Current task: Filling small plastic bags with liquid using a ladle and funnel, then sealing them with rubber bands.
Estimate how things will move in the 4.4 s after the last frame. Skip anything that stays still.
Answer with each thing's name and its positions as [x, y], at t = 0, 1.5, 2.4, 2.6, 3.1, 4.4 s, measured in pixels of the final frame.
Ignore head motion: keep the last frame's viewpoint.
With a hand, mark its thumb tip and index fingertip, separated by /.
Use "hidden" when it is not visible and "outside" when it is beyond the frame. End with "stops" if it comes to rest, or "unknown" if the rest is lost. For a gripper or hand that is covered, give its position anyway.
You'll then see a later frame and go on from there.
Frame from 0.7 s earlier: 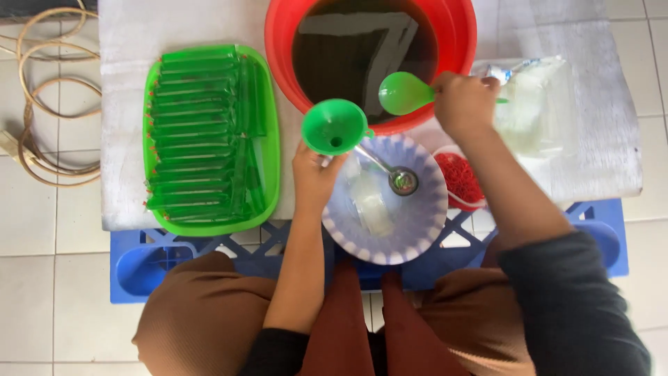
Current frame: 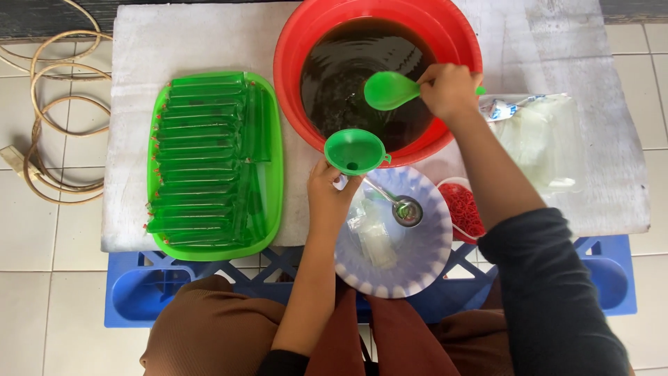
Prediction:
green plastic ladle: [397, 91] [387, 108] [406, 95] [399, 114] [383, 109] [380, 118]
green plastic funnel: [355, 153] [359, 156] [363, 164] [359, 163] [359, 161] [364, 170]
left hand: [364, 173]/[356, 178] [366, 177]/[360, 175] [372, 185]/[364, 180] [369, 180]/[361, 178] [369, 176]/[361, 173] [372, 183]/[364, 182]
right hand: [431, 85]/[419, 85] [420, 102]/[412, 103] [455, 93]/[439, 88] [433, 108]/[426, 105] [413, 104]/[407, 106] [411, 113]/[403, 113]

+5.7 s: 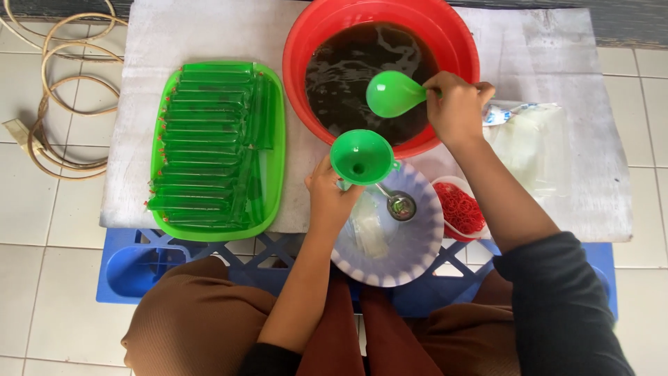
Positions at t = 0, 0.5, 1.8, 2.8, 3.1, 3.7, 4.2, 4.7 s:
green plastic ladle: [399, 94] [384, 116] [390, 117] [391, 133] [397, 99] [392, 105] [399, 137] [401, 99]
green plastic funnel: [362, 158] [365, 156] [360, 156] [367, 169] [364, 162] [368, 163] [372, 173] [370, 166]
left hand: [367, 172]/[361, 173] [373, 168]/[363, 168] [364, 169]/[359, 165] [370, 178]/[360, 184] [368, 173]/[363, 176] [374, 176]/[366, 177] [374, 184]/[365, 188] [372, 179]/[363, 184]
right hand: [434, 94]/[429, 89] [413, 112]/[406, 111] [417, 107]/[411, 108] [435, 121]/[425, 126] [431, 97]/[425, 93] [423, 104]/[417, 103] [446, 130]/[436, 130] [437, 97]/[429, 93]

